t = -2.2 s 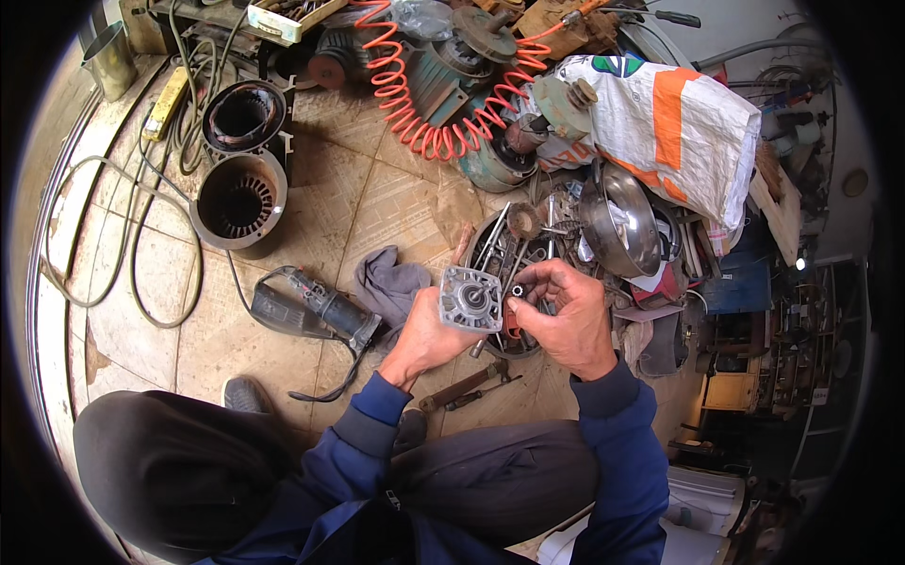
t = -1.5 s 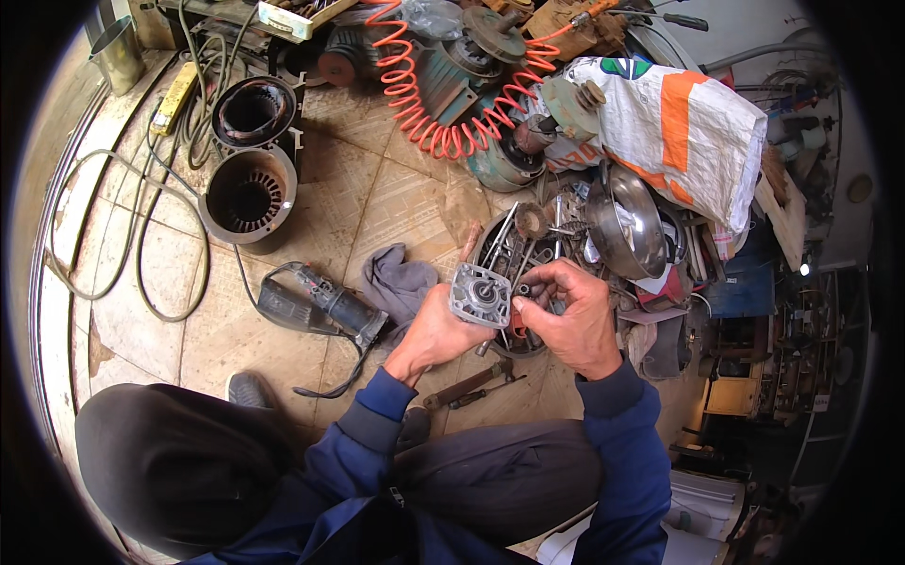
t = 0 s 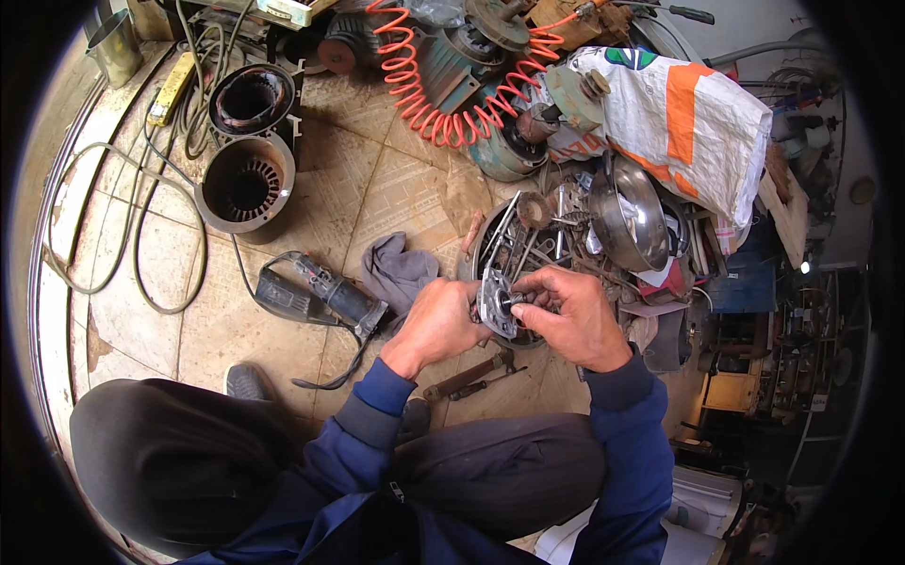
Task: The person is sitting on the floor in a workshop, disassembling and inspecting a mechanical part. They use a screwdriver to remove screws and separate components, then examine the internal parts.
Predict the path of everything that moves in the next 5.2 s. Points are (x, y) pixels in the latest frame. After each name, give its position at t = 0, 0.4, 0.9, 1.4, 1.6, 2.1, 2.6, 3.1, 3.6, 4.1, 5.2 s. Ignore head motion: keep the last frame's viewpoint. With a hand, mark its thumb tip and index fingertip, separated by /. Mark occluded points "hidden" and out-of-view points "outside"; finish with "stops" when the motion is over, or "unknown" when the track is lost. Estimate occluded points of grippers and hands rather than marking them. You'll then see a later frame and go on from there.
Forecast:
motor armature with square aluminium end plate: (493, 304) (496, 305) (496, 308) (496, 307) (495, 306) (493, 307) (493, 307) (480, 293) (492, 301) (492, 303) (467, 282)
small steel socket sleeve: (523, 298) (523, 301) (523, 300) (521, 302) (522, 302) (520, 300) (520, 300) (534, 279) (523, 294) (521, 298) (552, 271)
left hand: (491, 325)/(483, 307) (493, 323)/(485, 305) (491, 324)/(486, 305) (495, 326)/(485, 307) (491, 324)/(485, 308) (495, 328)/(486, 307) (493, 327)/(484, 308) (481, 319)/(477, 300) (488, 327)/(480, 312) (493, 329)/(482, 313) (497, 314)/(494, 290)
right hand: (518, 310)/(519, 293) (516, 313)/(519, 300) (517, 312)/(520, 298) (520, 317)/(520, 298) (518, 316)/(518, 294) (517, 313)/(518, 294) (521, 314)/(515, 291) (540, 293)/(537, 273) (520, 306)/(518, 285) (519, 310)/(515, 290) (549, 285)/(551, 266)

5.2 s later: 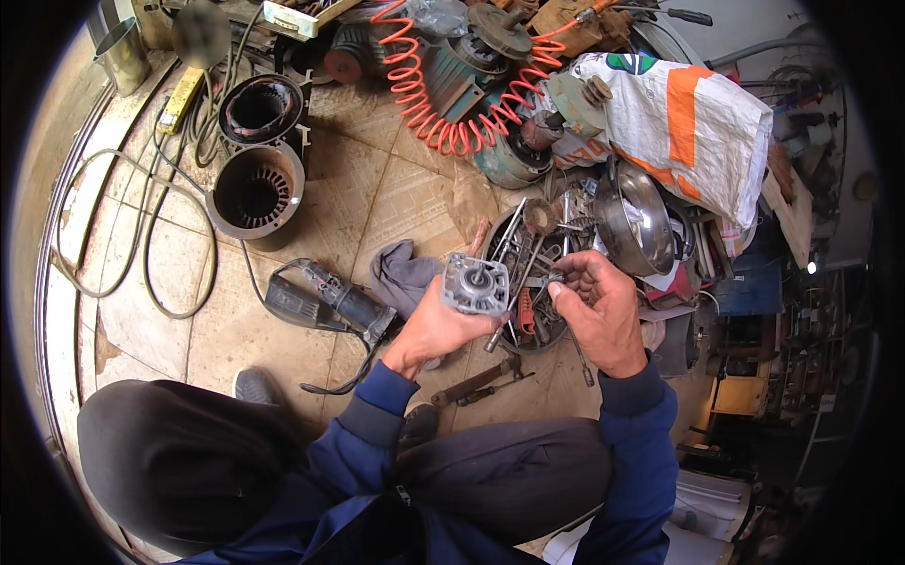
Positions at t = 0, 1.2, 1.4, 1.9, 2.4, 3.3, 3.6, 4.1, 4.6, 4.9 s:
motor armature with square aluminium end plate: (474, 287) (477, 273) (480, 275) (481, 280) (479, 292) (501, 309) stops
small steel socket sleeve: (557, 275) (538, 282) (539, 283) (540, 284) (539, 285) (534, 300) (530, 303) (527, 307) stops
left hand: (504, 319)/(500, 295) (512, 301)/(501, 297) (515, 305)/(502, 302) (516, 310)/(515, 276) (511, 326)/(517, 290) (506, 332)/(500, 316) stops
right hand: (554, 288)/(556, 271) (545, 296)/(549, 278) (546, 297)/(548, 278) (545, 294)/(547, 273) (542, 301)/(544, 279) (536, 313)/(532, 290) (531, 317)/(529, 294) (529, 319)/(528, 297) stops

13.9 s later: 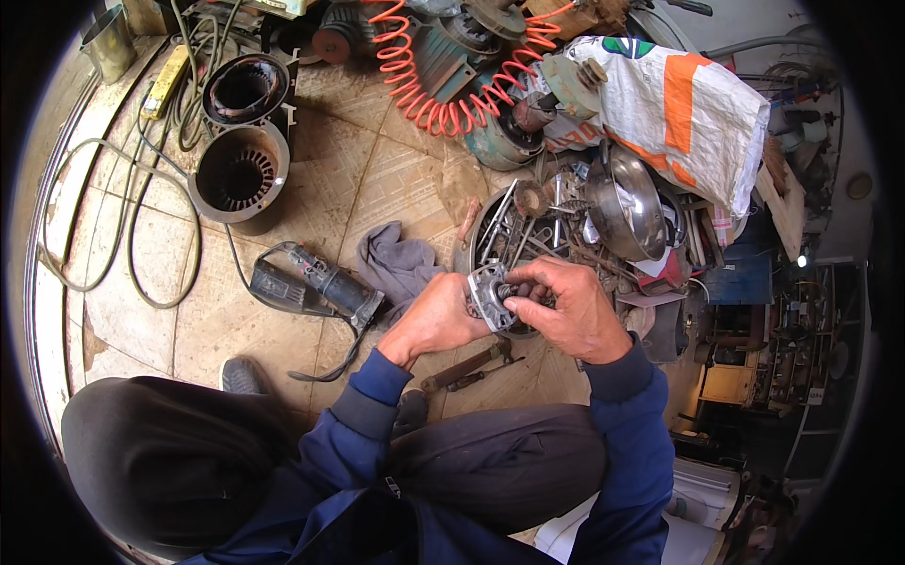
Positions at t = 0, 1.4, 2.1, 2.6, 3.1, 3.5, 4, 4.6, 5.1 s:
motor armature with square aluminium end plate: (488, 295) (495, 296) (500, 287) (493, 281) stops
left hand: (500, 322)/(489, 308) (494, 335)/(481, 322) (523, 320)/(510, 324) (518, 313)/(513, 312) (518, 314)/(504, 318) (516, 313)/(514, 309) (515, 311)/(515, 307) (528, 309)/(514, 314) (529, 310)/(515, 315)
right hand: (513, 303)/(512, 282) (510, 332)/(498, 260) (525, 266)/(509, 250) (525, 260)/(505, 256) (530, 257)/(504, 252) (528, 256)/(504, 253) (520, 260)/(506, 252) stops

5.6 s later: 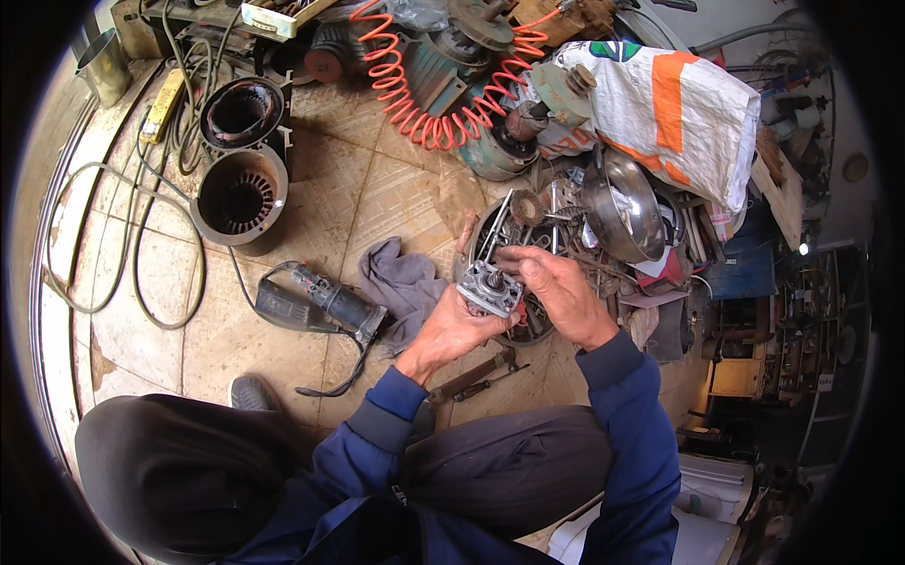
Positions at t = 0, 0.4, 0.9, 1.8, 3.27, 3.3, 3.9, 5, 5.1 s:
motor armature with square aluminium end plate: (488, 291) (485, 299) (488, 299) (454, 287) (475, 290) (476, 293) (479, 294) (498, 295) (497, 290)
left hand: (521, 317)/(517, 287) (510, 319)/(511, 298) (513, 317)/(510, 294) (466, 259)/(496, 248) (498, 298)/(496, 283) (500, 301)/(497, 286) (497, 305)/(497, 287) (509, 314)/(505, 294) (512, 308)/(510, 290)
right hand: (523, 264)/(502, 258) (526, 265)/(502, 254) (525, 267)/(502, 254) (486, 306)/(482, 285) (498, 293)/(498, 266) (494, 299)/(493, 270) (539, 258)/(535, 238) (529, 285)/(518, 279) (526, 283)/(521, 272)

